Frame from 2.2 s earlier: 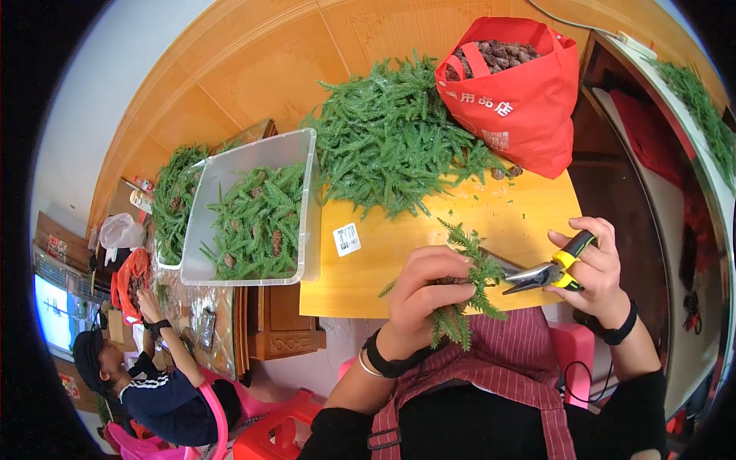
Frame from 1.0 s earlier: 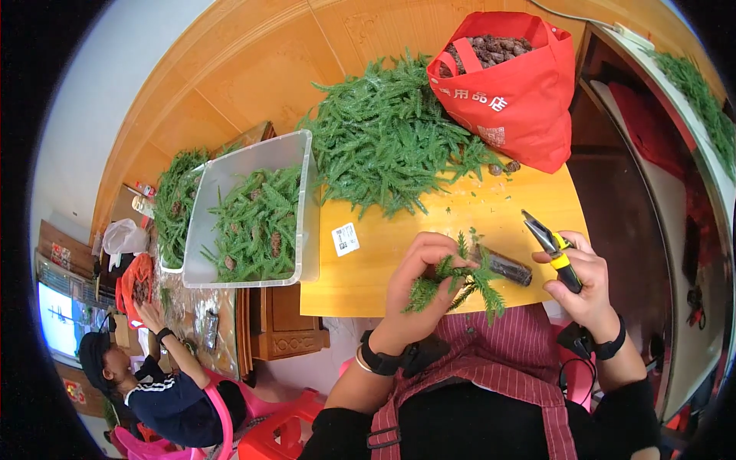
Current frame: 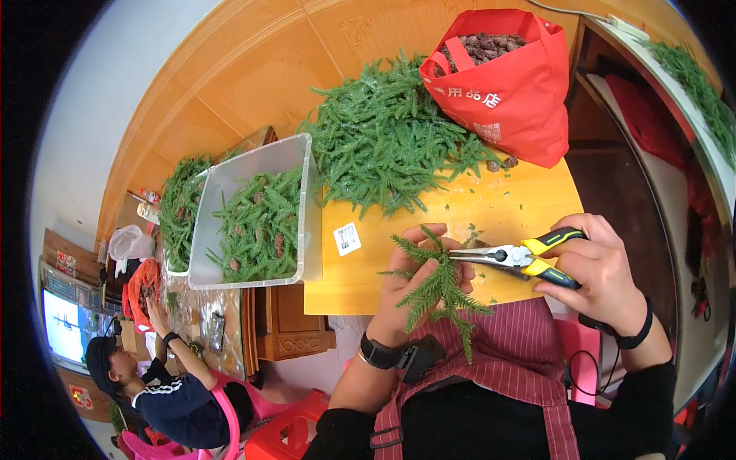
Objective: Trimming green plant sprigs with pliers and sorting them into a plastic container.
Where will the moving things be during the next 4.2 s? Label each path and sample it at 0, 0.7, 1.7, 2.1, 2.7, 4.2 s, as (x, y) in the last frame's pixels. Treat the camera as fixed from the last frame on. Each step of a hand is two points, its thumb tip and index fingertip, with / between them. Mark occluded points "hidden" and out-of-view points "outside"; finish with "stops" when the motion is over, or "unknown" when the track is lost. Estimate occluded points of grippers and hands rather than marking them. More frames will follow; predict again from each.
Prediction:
yellow and black needle-nose pliers: (523, 258) (536, 260) (538, 273) (541, 264) (497, 274) (518, 231)
green artificial pine sprig: (443, 279) (454, 293) (438, 297) (439, 294) (454, 275) (459, 252)
left hand: (433, 261)/(437, 228) (449, 279)/(454, 254) (447, 278)/(456, 270) (446, 272)/(450, 261) (455, 272)/(439, 264) (454, 254)/(445, 238)
right hand: (543, 292)/(558, 265) (561, 287)/(579, 263) (564, 309)/(585, 284) (566, 301)/(585, 276) (529, 301)/(505, 318) (528, 276)/(535, 261)

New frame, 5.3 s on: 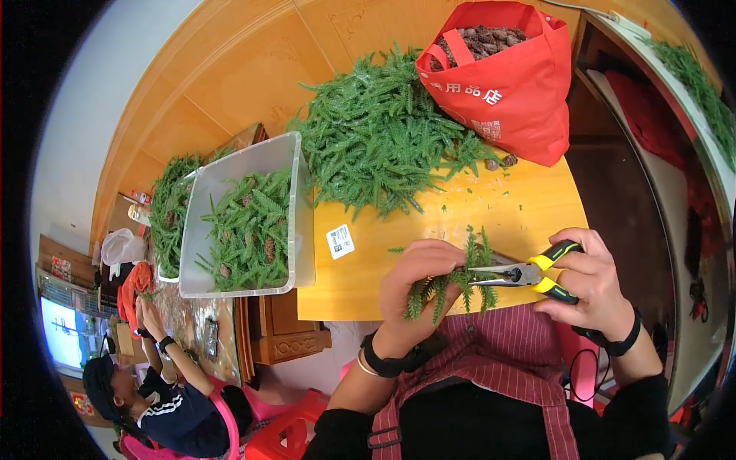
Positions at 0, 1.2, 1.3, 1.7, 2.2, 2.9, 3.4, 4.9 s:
yellow and black needle-nose pliers: (536, 274) (536, 276) (535, 276) (537, 275) (542, 278) (538, 272) (535, 273) (532, 221)
green artificial pine sprig: (459, 277) (459, 280) (457, 280) (460, 282) (459, 286) (465, 293) (464, 298) hidden
left hand: (462, 280)/(448, 265) (457, 277)/(452, 266) (456, 277)/(451, 266) (461, 278)/(453, 268) (469, 289)/(452, 265) (467, 294)/(451, 253) (466, 293)/(452, 258) (284, 196)/(281, 171)
right hand: (536, 310)/(558, 280) (538, 309)/(562, 284) (538, 307)/(562, 283) (539, 307)/(564, 282) (541, 313)/(562, 281) (538, 310)/(563, 279) (537, 307)/(561, 281) (546, 249)/(555, 239)

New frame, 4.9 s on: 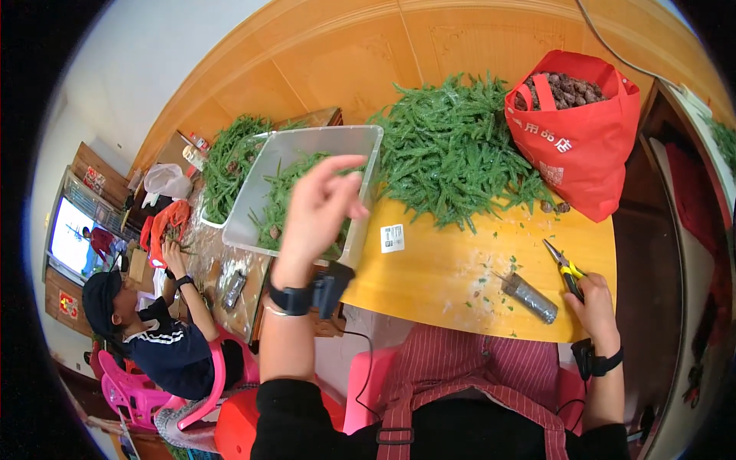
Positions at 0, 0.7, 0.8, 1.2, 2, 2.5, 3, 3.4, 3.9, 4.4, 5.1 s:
yellow and black needle-nose pliers: (566, 267) (563, 267) (561, 266) (557, 265) (585, 282) (585, 282) (585, 282) (564, 274) (575, 272) (582, 268) (533, 271)
green artificial pine sprig: hidden hidden hidden hidden (495, 246) (502, 249) (505, 253) (496, 231) (495, 240) (502, 242) (506, 264)
left hand: (359, 184)/(361, 160) (439, 182)/(433, 160) (429, 166)/(416, 142) (432, 171)/(423, 161) (479, 244)/(479, 223) (488, 263)/(487, 230) (484, 262)/(488, 243) (480, 248)/(481, 228) (482, 244)/(487, 224) (488, 256)/(488, 237) (492, 269)/(494, 254)
right hand: (572, 296)/(581, 289) (568, 293)/(577, 281) (563, 291)/(573, 279) (555, 299)/(566, 286) (513, 261)/(511, 244) (516, 257)/(518, 245) (523, 260)/(523, 250) (577, 286)/(582, 269) (586, 286)/(589, 276) (597, 312)/(583, 305) (545, 317)/(534, 306)

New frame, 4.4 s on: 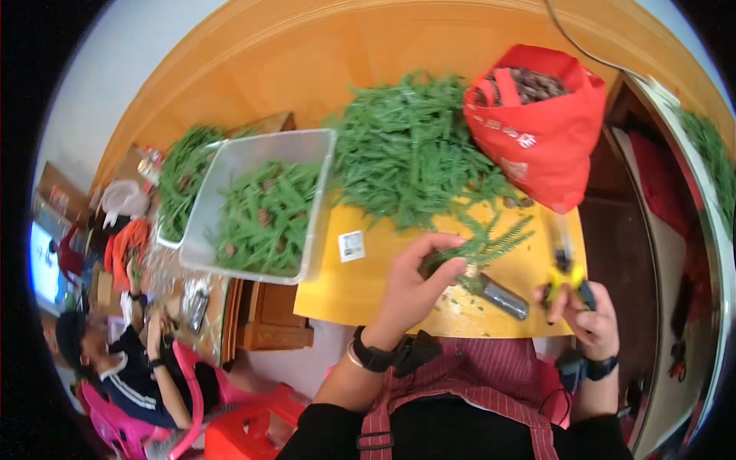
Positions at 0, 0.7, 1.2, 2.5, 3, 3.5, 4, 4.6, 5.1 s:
yellow and black needle-nose pliers: (565, 271) (513, 278) (509, 281) (502, 291) (499, 279) (550, 243) (527, 263) stops
green artificial pine sprig: (477, 248) (481, 271) (481, 282) (476, 298) (470, 289) (464, 275) (469, 270) (471, 265) (493, 304)
left hand: (463, 263)/(462, 243) (469, 277)/(469, 261) (473, 284)/(476, 269) (468, 288)/(471, 278) (463, 280)/(467, 269) (436, 278)/(446, 263) (454, 288)/(464, 252) (479, 322)/(472, 266) (468, 340)/(498, 260)
right hand: (582, 315)/(566, 308) (528, 323)/(514, 312) (519, 331)/(519, 316) (512, 331)/(522, 318) (514, 314)/(525, 311) (552, 272)/(561, 273) (546, 286)/(554, 280) (490, 290)/(492, 277) (504, 284)/(491, 279)

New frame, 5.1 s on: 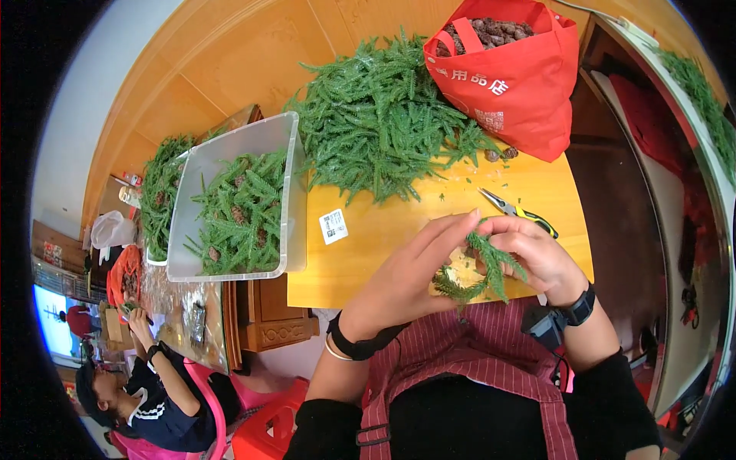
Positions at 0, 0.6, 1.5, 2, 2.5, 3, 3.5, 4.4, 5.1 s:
green artificial pine sprig: (483, 262) (484, 252) (474, 222) (473, 220) (434, 236) (429, 222) (400, 227) stops
small brown pine cone: (509, 153) (509, 153) (509, 153) (509, 153) (509, 153) (509, 155) (510, 177) (507, 236) (497, 245)
thin wire piece: hidden hidden hidden hidden hidden hidden (455, 242) (481, 245) (479, 240)
left hand: (461, 304)/(477, 213) (461, 293)/(445, 216) (455, 277)/(405, 197) (459, 274)/(416, 175) (413, 244)/(411, 231) (422, 240)/(418, 218) (444, 243)/(446, 240) (471, 252)/(472, 246) (470, 253)/(472, 247)
right hand: (490, 240)/(475, 236) (487, 239)/(472, 237) (492, 219)/(472, 220) (482, 251)/(477, 223) (515, 181)/(511, 171) (517, 168)/(515, 153) (515, 181)/(513, 170) (500, 259)/(494, 211) (505, 253)/(500, 234)

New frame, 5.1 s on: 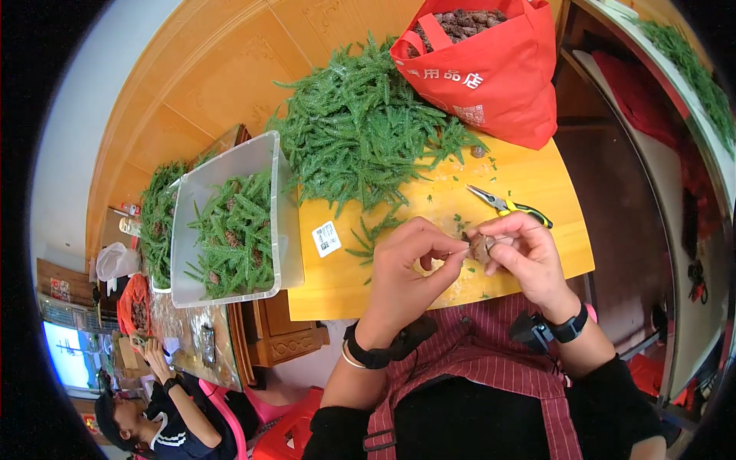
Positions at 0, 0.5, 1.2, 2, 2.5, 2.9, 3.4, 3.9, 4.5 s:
small brown pine cone: (482, 246) (501, 239) (511, 239) (506, 248) (490, 236) (488, 241) (494, 280) (490, 270) (493, 272)
thin wire piece: (465, 243) (453, 225) (454, 223) (478, 235) (456, 230) (455, 233) (486, 268) (492, 264) (510, 263)
left hand: (457, 256)/(457, 250) (463, 231)/(478, 213) (447, 224)/(469, 213) (451, 232)/(477, 230) (471, 245)/(482, 218) (471, 250)/(484, 221) (481, 277)/(497, 266) (477, 268)/(497, 256) (482, 270)/(498, 262)
right hand: (492, 253)/(485, 234) (495, 236)/(496, 224) (497, 246)/(503, 233) (504, 233)/(505, 224) (489, 240)/(498, 235) (491, 248)/(500, 240) (499, 288)/(488, 261) (508, 269)/(496, 246) (494, 247)/(496, 246)

